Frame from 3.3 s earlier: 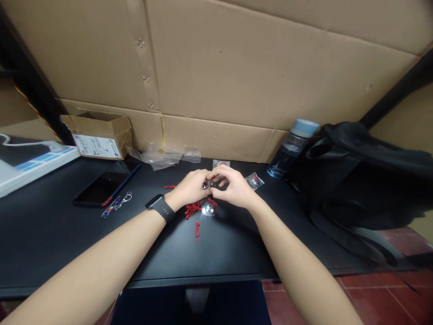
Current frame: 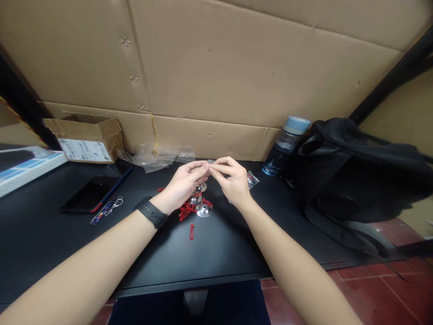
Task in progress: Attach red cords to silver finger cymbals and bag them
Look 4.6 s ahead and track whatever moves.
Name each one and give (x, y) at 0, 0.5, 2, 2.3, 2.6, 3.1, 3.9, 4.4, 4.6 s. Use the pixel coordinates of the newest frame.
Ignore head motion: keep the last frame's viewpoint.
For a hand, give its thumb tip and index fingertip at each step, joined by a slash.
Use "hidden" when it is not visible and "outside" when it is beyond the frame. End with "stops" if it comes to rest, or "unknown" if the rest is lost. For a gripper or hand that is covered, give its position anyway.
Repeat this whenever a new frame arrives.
silver finger cymbal: (209, 169) (209, 169) (216, 175) (216, 176) (217, 173) (210, 170) (208, 174) stops
left hand: (209, 165)/(209, 163) (208, 166)/(206, 164) (214, 172)/(212, 177) (215, 173)/(212, 177) (214, 170)/(214, 174) (217, 176)/(211, 173) (216, 181)/(213, 177) (216, 187)/(218, 168) (215, 183)/(217, 167)
right hand: (209, 169)/(204, 168) (209, 170)/(205, 170) (213, 177)/(217, 181) (213, 178)/(216, 181) (214, 173)/(216, 178) (214, 167)/(216, 173) (212, 172)/(215, 179) (214, 175)/(216, 180) (211, 172)/(212, 178)

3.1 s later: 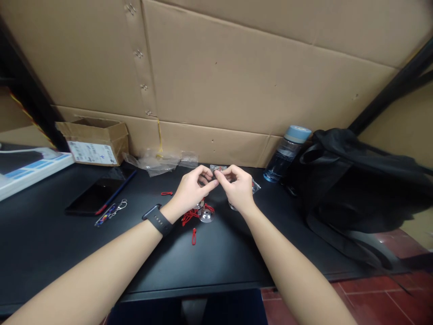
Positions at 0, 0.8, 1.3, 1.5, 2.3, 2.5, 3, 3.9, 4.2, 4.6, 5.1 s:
silver finger cymbal: (214, 175) (210, 179) (211, 179) (209, 179) (196, 172) (195, 174) (200, 178) (195, 180) (194, 178) hidden hidden
silver finger cymbal: (234, 205) (234, 205) (234, 205) (234, 205) (234, 205) (234, 205) (234, 205) (235, 201) (234, 199) stops
left hand: (220, 181)/(214, 178) (219, 186)/(216, 182) (219, 193)/(221, 174) (218, 188)/(220, 173) (204, 178)/(205, 165) (202, 178)/(207, 170) (196, 178)/(202, 178) (196, 184)/(199, 179) (195, 183)/(197, 181) (202, 184)/(205, 183) (208, 190)/(211, 193)
right hand: (217, 172)/(219, 178) (215, 178)/(218, 184) (217, 180)/(219, 185) (214, 178)/(215, 183) (214, 190)/(207, 190) (217, 191)/(211, 191) (217, 192)/(212, 191) (239, 211)/(231, 198) (240, 208)/(231, 197) stops

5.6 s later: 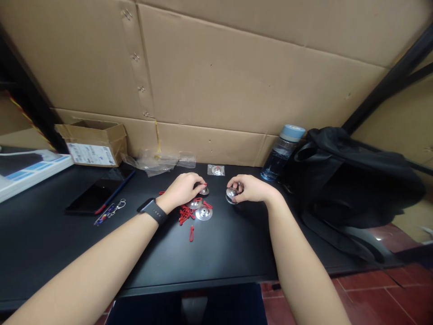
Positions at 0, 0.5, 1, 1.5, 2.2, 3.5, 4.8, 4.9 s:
silver finger cymbal: (231, 192) (232, 193) (231, 193) (223, 177) (208, 173) stops
red cord loop: (207, 206) (207, 206) (208, 204) (210, 177) (204, 172) stops
left hand: (205, 185)/(207, 187) (205, 188)/(207, 188) (207, 200)/(206, 205) (209, 179)/(213, 179) (206, 174)/(209, 175) (203, 175)/(204, 175) (205, 176)/(206, 177) (206, 176)/(207, 176)
right hand: (235, 202)/(228, 191) (236, 202)/(228, 192) (235, 202)/(228, 192) (224, 186)/(220, 173) (206, 183)/(206, 165) (205, 180)/(206, 173) (207, 183)/(208, 169) (207, 184)/(208, 167)

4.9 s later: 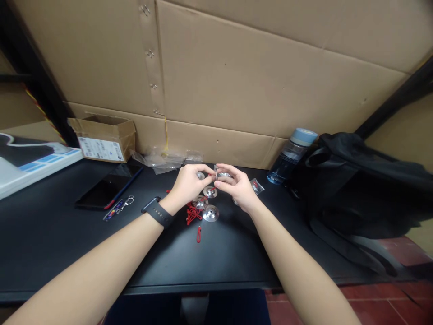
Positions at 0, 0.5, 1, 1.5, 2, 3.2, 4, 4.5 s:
silver finger cymbal: (215, 172) (220, 175) (217, 173) (217, 174) (216, 174) (207, 176) (215, 173) (217, 174)
silver finger cymbal: (210, 191) (210, 191) (210, 191) (210, 191) (210, 191) (211, 192) (216, 176) (217, 177)
right hand: (215, 184)/(216, 167) (216, 183)/(224, 170) (215, 182)/(219, 168) (218, 176)/(217, 175) (219, 179)/(218, 181) (215, 188)/(212, 192) (218, 173)/(218, 169) (221, 170)/(218, 162)

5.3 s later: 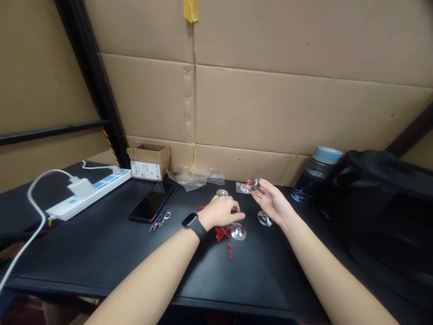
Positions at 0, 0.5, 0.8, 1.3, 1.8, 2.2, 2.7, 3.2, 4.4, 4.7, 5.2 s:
silver finger cymbal: (255, 183) (240, 182) (227, 180) (247, 180) (259, 192) (263, 189) (258, 195) (259, 203) (245, 202) (243, 201) (241, 200)
silver finger cymbal: (255, 185) (240, 185) (228, 183) (246, 182) (256, 194) (260, 191) (254, 196) (256, 205) (243, 204) (242, 203) (239, 202)
red cord loop: (250, 182) (246, 183) (231, 180) (249, 180) (258, 193) (264, 189) (258, 194) (253, 200) (244, 202) (240, 201) (233, 198)
small clear plastic bag: (216, 178) (216, 178) (216, 178) (216, 178) (217, 174) (243, 190) (241, 202) (239, 198) (235, 198) (239, 203) (238, 205)
left hand: (243, 215)/(238, 213) (233, 215)/(233, 214) (229, 204)/(227, 206) (225, 194)/(223, 190) (223, 187)/(223, 181) (233, 198)/(242, 188) (238, 210)/(237, 210) (239, 215)/(244, 209) (240, 218)/(242, 214) (240, 219)/(242, 218) (222, 204)/(231, 201)
right hand: (258, 182)/(257, 180) (237, 189)/(240, 182) (225, 187)/(226, 182) (241, 185)/(244, 180) (248, 195)/(250, 190) (257, 195)/(258, 188) (250, 202)/(250, 194) (249, 212)/(251, 206) (243, 205)/(244, 203) (240, 199)/(244, 192) (245, 206)/(241, 202)

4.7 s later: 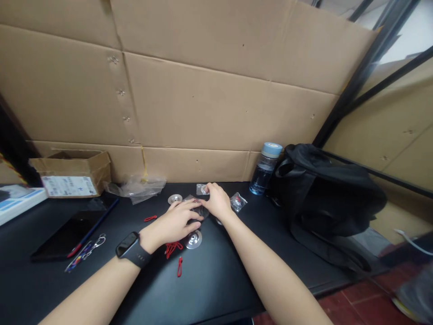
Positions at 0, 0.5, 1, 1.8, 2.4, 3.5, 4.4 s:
silver finger cymbal: (198, 205) (195, 204) (196, 201) (196, 205) (196, 204) (172, 182) (172, 182)
silver finger cymbal: (198, 206) (195, 205) (196, 201) (196, 206) (196, 204) (172, 182) (172, 182)
red cord loop: (199, 203) (193, 201) (197, 201) (197, 202) (196, 203) (176, 181) hidden
small clear plastic bag: (196, 207) (194, 209) (195, 201) (196, 205) (196, 204) (173, 182) (172, 182)
left hand: (198, 223)/(202, 221) (180, 210)/(190, 205) (190, 200)/(190, 203) (187, 208)/(193, 208) (187, 205)/(187, 208) (181, 206)/(186, 204) (178, 205)/(188, 196)
right hand: (201, 201)/(205, 193) (205, 208)/(200, 205) (204, 201)/(199, 197) (200, 206)/(196, 195) (199, 209)/(201, 207) (185, 183)/(189, 186) (199, 191)/(194, 190)

